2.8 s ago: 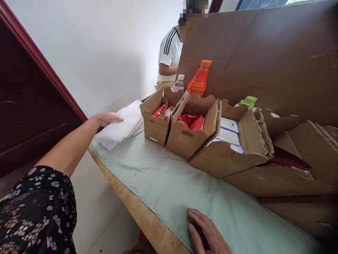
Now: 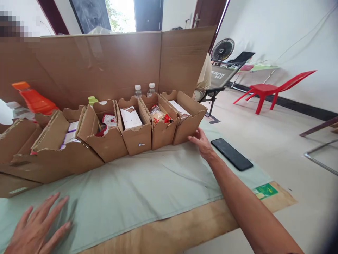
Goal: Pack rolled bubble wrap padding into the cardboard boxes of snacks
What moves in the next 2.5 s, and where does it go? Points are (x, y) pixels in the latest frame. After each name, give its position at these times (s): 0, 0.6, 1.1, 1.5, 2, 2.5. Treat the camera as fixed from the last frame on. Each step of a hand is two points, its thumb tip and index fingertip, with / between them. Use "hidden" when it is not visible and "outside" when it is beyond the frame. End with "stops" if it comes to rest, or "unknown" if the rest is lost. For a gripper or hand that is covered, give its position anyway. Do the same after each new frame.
cardboard box with white carton: (184, 119) (189, 118) (188, 118) (191, 127) (243, 191) (236, 178)
left hand: (65, 222)/(68, 200) (122, 164)/(121, 147) (145, 185)/(147, 174) (144, 185)/(145, 174) (154, 178)/(153, 156) (183, 165)/(175, 146)
right hand: (187, 136)/(191, 127) (188, 139)/(190, 135) (196, 127)/(199, 112) (208, 139)/(204, 138) (288, 239)/(314, 216) (240, 225)/(260, 202)

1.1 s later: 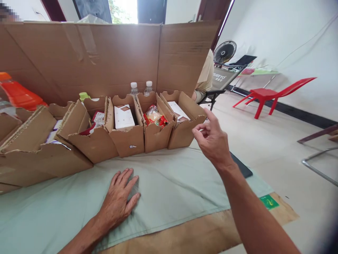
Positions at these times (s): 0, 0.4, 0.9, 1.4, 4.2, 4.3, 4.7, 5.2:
long bubble wrap strip: hidden hidden hidden hidden outside outside (74, 235) (108, 223)
cardboard box with white carton: (184, 120) (187, 130) (242, 212) (234, 191) (119, 155) stops
left hand: (135, 191)/(138, 178) (134, 191)/(136, 178) (142, 185)/(143, 160) (176, 172)/(169, 149) outside (53, 241)/(55, 243) (33, 245)/(44, 235) (70, 236)/(79, 223)
right hand: (193, 130)/(197, 113) (205, 143)/(200, 142) outside/(326, 245) (236, 245)/(260, 218) unknown

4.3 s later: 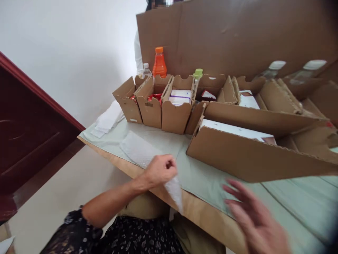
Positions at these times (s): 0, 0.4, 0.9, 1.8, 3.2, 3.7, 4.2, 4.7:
long bubble wrap strip: (151, 161) (181, 174) (208, 187) (200, 186) (169, 160) (168, 163) (168, 169) (168, 170)
left hand: (174, 168)/(175, 170) (164, 162)/(167, 161) (177, 173)/(180, 170) (157, 155)/(154, 150) (159, 180)/(162, 162) (158, 185)/(160, 178) (157, 186)/(162, 183) (159, 187)/(163, 177)
right hand: (220, 205)/(222, 183) (215, 194)/(220, 179) (260, 214)/(264, 200) (252, 212)/(255, 210) (182, 188)/(186, 171) (179, 199)/(169, 187) (177, 191)/(171, 186) (175, 191)/(169, 184)

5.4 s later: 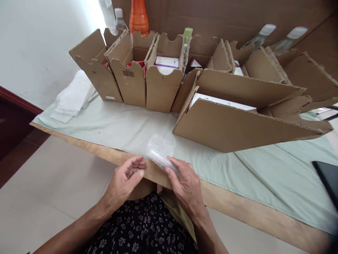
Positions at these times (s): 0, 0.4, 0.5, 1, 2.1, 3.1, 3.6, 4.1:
long bubble wrap strip: (160, 153) (160, 174) (162, 177) (176, 171) outside (273, 125) (273, 125) (303, 164)
cardboard box with white carton: (235, 114) (235, 114) (235, 114) (235, 114) (235, 114) (235, 114) (224, 120) (234, 142)
left hand: (144, 168)/(145, 156) (154, 176)/(157, 163) (156, 178)/(158, 164) (170, 182)/(172, 169) (186, 159)/(190, 154) (177, 146)/(183, 140) (194, 137)/(189, 120) (189, 163)/(182, 142)
right hand: (166, 166)/(163, 159) (182, 176)/(185, 158) (177, 176)/(178, 163) (167, 189)/(171, 169) outside outside (243, 142)/(248, 131) (262, 175)/(262, 163)

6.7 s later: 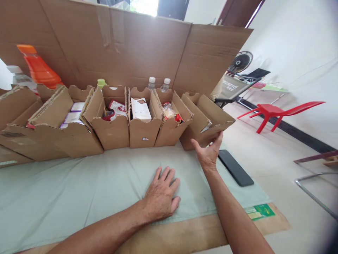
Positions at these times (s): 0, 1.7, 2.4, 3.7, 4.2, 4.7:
cardboard box with white carton: (203, 121) (193, 117) stops
cardboard box with rice cracker bag: (172, 119) hidden (124, 150) hidden (116, 146) (116, 146)
short bubble wrap strip: hidden hidden hidden hidden outside (83, 206)
left hand: (180, 199)/(179, 181) (166, 188)/(164, 153) (96, 176)/(86, 156) outside outside (110, 214)/(114, 204)

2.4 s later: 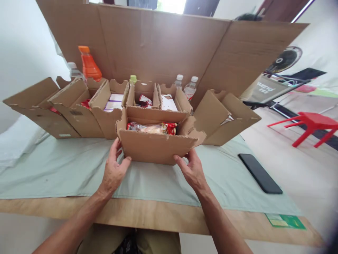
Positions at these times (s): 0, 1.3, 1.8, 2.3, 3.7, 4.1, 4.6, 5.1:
short bubble wrap strip: hidden hidden outside (122, 176) (144, 182) (147, 177) (156, 182) (146, 187)
left hand: (130, 156)/(123, 139) (48, 158)/(49, 150) outside (145, 185)/(145, 180) (129, 200)/(134, 188) (134, 184)/(142, 182) (128, 183)/(138, 180) (118, 174)/(126, 171)

